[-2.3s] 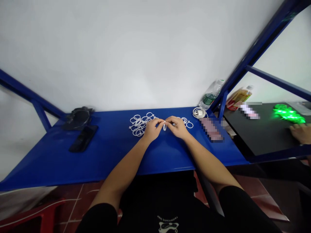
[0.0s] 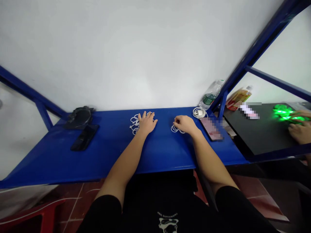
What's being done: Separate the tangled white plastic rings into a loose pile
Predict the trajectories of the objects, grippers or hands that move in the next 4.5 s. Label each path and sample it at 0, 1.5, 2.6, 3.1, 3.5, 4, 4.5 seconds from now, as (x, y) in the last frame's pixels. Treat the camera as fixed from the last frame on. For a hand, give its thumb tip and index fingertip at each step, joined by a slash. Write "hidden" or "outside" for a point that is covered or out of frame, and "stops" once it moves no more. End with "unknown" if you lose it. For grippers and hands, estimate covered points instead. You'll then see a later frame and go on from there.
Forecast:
white plastic ring: hidden (166, 125) (177, 119) hidden hidden hidden hidden
white plastic ring: hidden hidden hidden (164, 121) (162, 124) (178, 118) (177, 119)
left hand: (157, 119)/(156, 114) (165, 122)/(164, 122) (146, 118)/(146, 120) (163, 122)/(163, 123) (163, 122)/(163, 122) (145, 118)/(144, 116) (145, 118)/(146, 118)
right hand: (174, 123)/(176, 124) (166, 121)/(165, 123) (177, 118)/(176, 116) (166, 122)/(161, 120) (165, 122)/(161, 122) (180, 116)/(176, 115) (178, 116)/(174, 115)

